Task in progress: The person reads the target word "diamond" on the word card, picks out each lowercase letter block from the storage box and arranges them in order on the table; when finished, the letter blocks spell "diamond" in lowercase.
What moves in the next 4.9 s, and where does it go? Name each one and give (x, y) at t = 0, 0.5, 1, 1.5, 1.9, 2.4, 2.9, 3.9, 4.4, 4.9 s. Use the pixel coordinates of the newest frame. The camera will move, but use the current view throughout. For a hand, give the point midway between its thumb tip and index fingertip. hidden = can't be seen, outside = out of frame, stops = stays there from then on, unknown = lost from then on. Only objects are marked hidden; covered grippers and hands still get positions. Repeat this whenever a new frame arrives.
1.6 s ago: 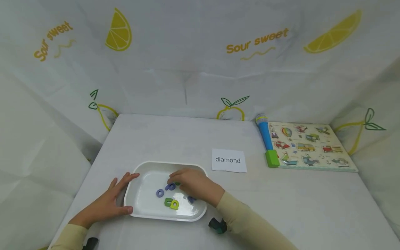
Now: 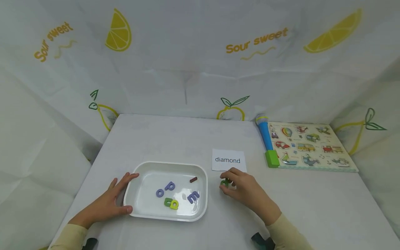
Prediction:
green letter d: (225, 183) (216, 185) (215, 185) hidden hidden hidden (214, 186) stops
dark red letter i: (193, 179) (193, 179) (193, 179) (193, 179) (192, 178) (192, 178) (226, 181) (222, 184) stops
right hand: (224, 185) (216, 188) (217, 185) (190, 189) (189, 185) (193, 179) (226, 174) (224, 186) (214, 182) (189, 199)

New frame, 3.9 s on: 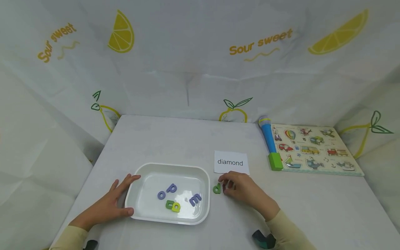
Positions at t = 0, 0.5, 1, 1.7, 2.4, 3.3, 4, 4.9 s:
yellow letter a: (176, 207) (176, 207) (176, 207) (176, 207) (190, 191) (235, 188) (229, 187) (229, 187)
right hand: (226, 189) (216, 184) (191, 201) (178, 207) (189, 195) (232, 191) (230, 188) (192, 202)

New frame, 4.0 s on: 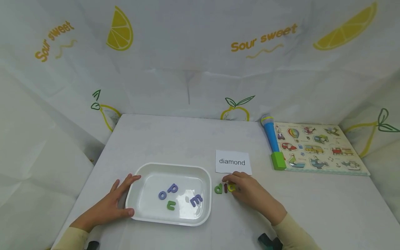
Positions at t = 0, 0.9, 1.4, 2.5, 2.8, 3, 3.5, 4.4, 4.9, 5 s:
purple letter m: (196, 201) (193, 202) hidden (239, 181) (242, 188) stops
right hand: (232, 189) (194, 203) (190, 199) (243, 181) (246, 186) (244, 187) (238, 187) (215, 187) (174, 206) (169, 207)

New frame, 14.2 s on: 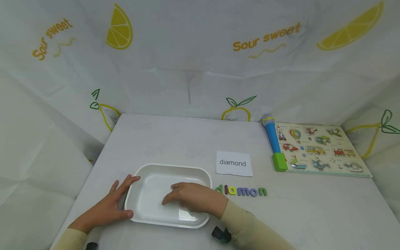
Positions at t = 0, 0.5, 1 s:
purple letter d: (174, 200) (174, 206) (205, 189)
right hand: (179, 204) (176, 209) (204, 193)

